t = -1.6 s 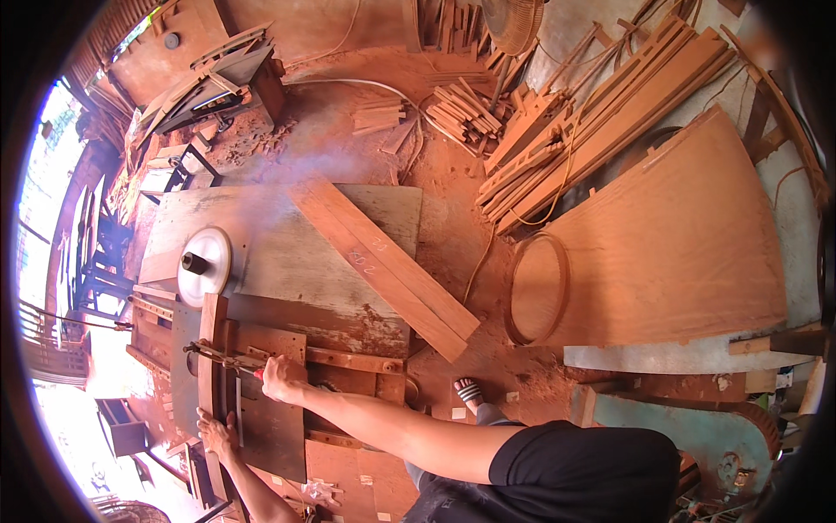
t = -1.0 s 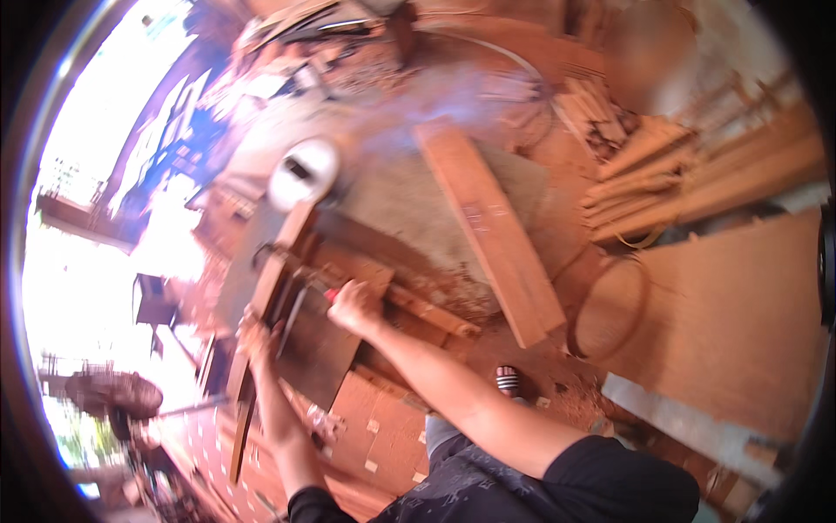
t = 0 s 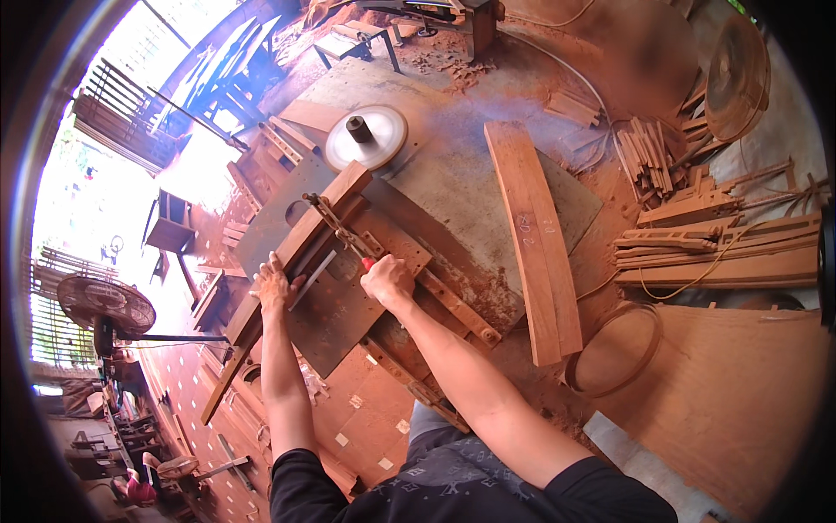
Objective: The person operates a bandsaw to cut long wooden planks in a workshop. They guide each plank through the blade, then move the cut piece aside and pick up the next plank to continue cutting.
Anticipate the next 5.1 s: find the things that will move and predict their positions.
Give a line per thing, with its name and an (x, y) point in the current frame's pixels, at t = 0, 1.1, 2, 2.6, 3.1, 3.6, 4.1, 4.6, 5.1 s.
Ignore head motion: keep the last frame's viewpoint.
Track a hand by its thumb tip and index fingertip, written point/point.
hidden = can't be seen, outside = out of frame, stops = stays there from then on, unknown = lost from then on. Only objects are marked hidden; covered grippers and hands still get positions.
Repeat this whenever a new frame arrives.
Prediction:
curved wooden beam: (285, 254) (291, 242) (295, 249) (305, 267) (290, 242) (292, 236) (289, 239) (287, 239) (285, 245)
metal sliding saw table with fence: (323, 268) (329, 256) (335, 263) (346, 282) (329, 255) (332, 254) (330, 255) (328, 254) (323, 258)
red-handled toggle clamp: (349, 239) (357, 230) (362, 238) (380, 258) (358, 232) (356, 229) (353, 230) stops
left hand: (302, 277)/(271, 250) (305, 270)/(276, 242) (311, 278)/(280, 251) (325, 295)/(290, 265) (305, 270)/(276, 242) (304, 267)/(276, 238) (301, 269)/(273, 240) stops
right hand: (366, 275)/(380, 272) (373, 266)/(384, 268) (383, 275)/(394, 282) (403, 291)/(416, 297) (381, 259)/(391, 267) (378, 257)/(383, 267) (371, 247)/(377, 266) (366, 266)/(383, 264) (367, 257)/(373, 267)

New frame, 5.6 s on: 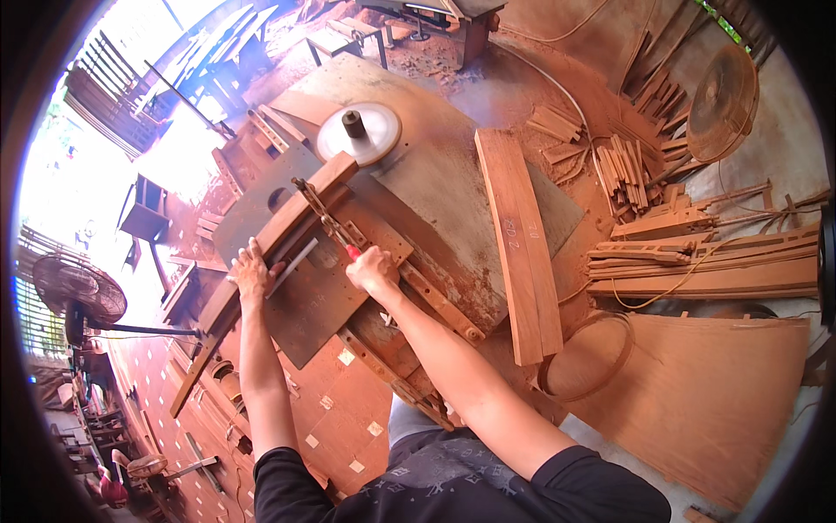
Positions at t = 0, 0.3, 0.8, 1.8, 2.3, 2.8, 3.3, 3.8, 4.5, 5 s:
curved wooden beam: (266, 238) (275, 262) (283, 267) (268, 242) (263, 243) (266, 237) (258, 241) (251, 234) (290, 259) (286, 305)
metal sliding saw table with fence: (306, 254) (318, 273) (327, 275) (308, 251) (304, 254) (306, 249) (300, 252) (291, 245) (326, 276) (326, 304)
red-handled toggle clamp: (334, 228) (352, 252) (361, 257) (337, 229) (332, 232) (336, 227) (327, 228) (315, 221) (361, 258) (386, 283)
left hand: (280, 268)/(250, 241) (292, 290)/(259, 261) (302, 296)/(265, 268) (285, 267)/(253, 239) (280, 270)/(248, 244) (282, 263)/(251, 235) (276, 266)/(245, 239) (265, 261)/(237, 235) (294, 279)/(271, 266) (291, 324)/(271, 299)
right hand: (355, 267)/(364, 269) (372, 285)/(384, 293) (382, 295)/(393, 299) (359, 263)/(370, 265) (352, 264)/(363, 268) (354, 261)/(368, 260) (340, 260)/(363, 251) (329, 247)/(340, 257) (376, 286)/(387, 281) (409, 311)/(413, 303)

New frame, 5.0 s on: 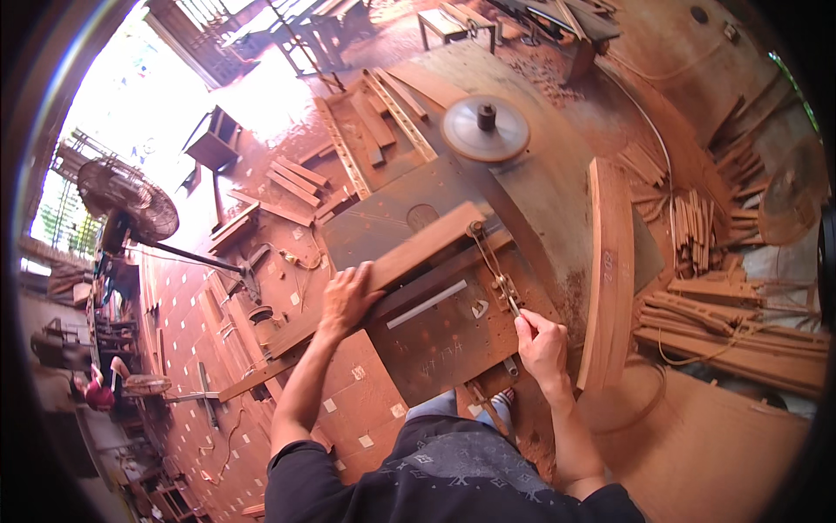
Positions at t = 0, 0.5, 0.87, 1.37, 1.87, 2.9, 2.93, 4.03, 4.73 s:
curved wooden beam: (380, 272) (206, 232) (193, 273) (236, 290) (339, 256) (378, 249) (382, 248) (406, 260) (407, 258)
red-handled toggle clamp: (503, 284) (504, 284) (499, 284) (499, 284) (505, 286) (496, 281) (497, 282) (497, 287) (482, 290)
left hand: (379, 292)/(366, 261) (207, 232)/(206, 230) (139, 248)/(156, 230) (171, 290)/(189, 273) (303, 259)/(318, 263) (367, 268)/(355, 245) (371, 270)/(358, 247) (395, 285)/(383, 254) (396, 283)/(385, 253)
right hand: (521, 318)/(523, 310) (522, 320)/(527, 313) (416, 298)/(419, 290) (348, 364)/(351, 355) (515, 328)/(523, 321) (512, 328)/(515, 328) (512, 328)/(514, 330) (499, 340)/(513, 327) (505, 342)/(519, 329)

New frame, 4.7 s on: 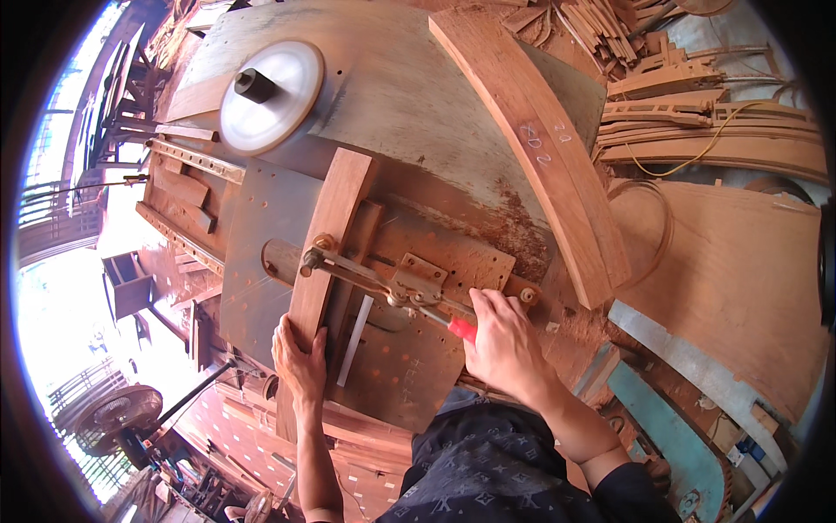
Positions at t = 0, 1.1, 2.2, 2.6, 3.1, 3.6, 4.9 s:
curved wooden beam: (308, 298) (269, 290) (261, 283) stops
metal sliding saw table with fence: (349, 295) (318, 271) (308, 262) stops
red-handled toggle clamp: (398, 294) (361, 226) (345, 224) stops
left hand: (320, 331)/(284, 314) (310, 320)/(254, 303) (295, 314)/(243, 296) (294, 312)/(242, 296) unknown
right hand: (466, 333)/(474, 304) (409, 260)/(419, 252) (390, 258)/(402, 248) (387, 254)/(400, 245) (385, 254)/(397, 246) (384, 255)/(396, 247) (393, 255)/(404, 246)

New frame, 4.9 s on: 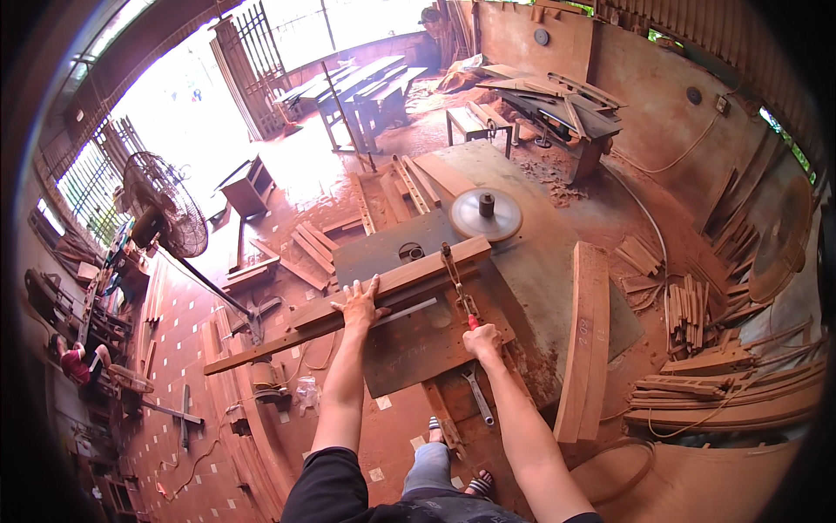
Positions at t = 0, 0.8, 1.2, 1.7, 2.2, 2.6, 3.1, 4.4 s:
curved wooden beam: (389, 281) (391, 283) (389, 276) (388, 275) (389, 272) (385, 272) hidden (399, 307)
metal sliding saw table with fence: (418, 299) (420, 302) (417, 296) (418, 299) (421, 299) (417, 300) (421, 297) (432, 330)
red-handled toggle clamp: (464, 298) (465, 301) (458, 294) (455, 293) (455, 289) (448, 290) (452, 287) (474, 329)
right hand: (472, 333)/(477, 338) (472, 335)/(478, 341) (464, 328)/(471, 333) (461, 327)/(467, 333) (460, 323)/(466, 331) (448, 326)/(464, 327) (449, 325)/(461, 328) (480, 363)/(483, 368)

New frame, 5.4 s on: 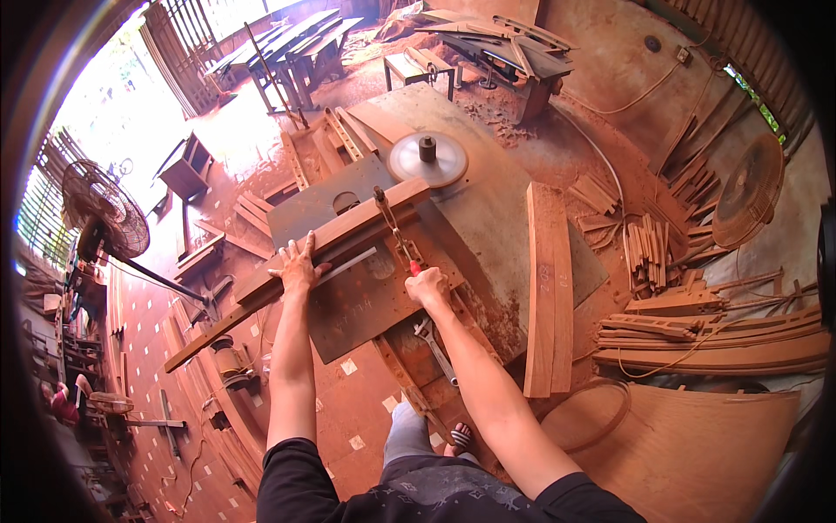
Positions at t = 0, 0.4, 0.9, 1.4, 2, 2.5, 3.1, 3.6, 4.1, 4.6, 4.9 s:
curved wooden beam: (325, 234) (325, 234) (325, 233) (325, 233) (320, 235) (318, 236) (321, 233) (323, 231) (339, 265) (336, 257) (329, 236)
metal sliding saw table with fence: (359, 254) (360, 252) (360, 252) (360, 253) (357, 255) (353, 256) (361, 250) (355, 248) (376, 284) (372, 279) (362, 259)
red-handled toggle clamp: (402, 243) (403, 242) (401, 243) (398, 242) (391, 244) (386, 243) (393, 239) (398, 239) (423, 277) (416, 270) (399, 247)
right hand: (415, 278)/(423, 284) (413, 278)/(423, 283) (411, 278)/(419, 284) (408, 277)/(415, 286) (401, 276)/(410, 285) (398, 277)/(406, 286) (401, 272)/(409, 283) (410, 274)/(417, 279) (437, 313)/(444, 320) (428, 301)/(438, 310) (407, 279)/(418, 287)

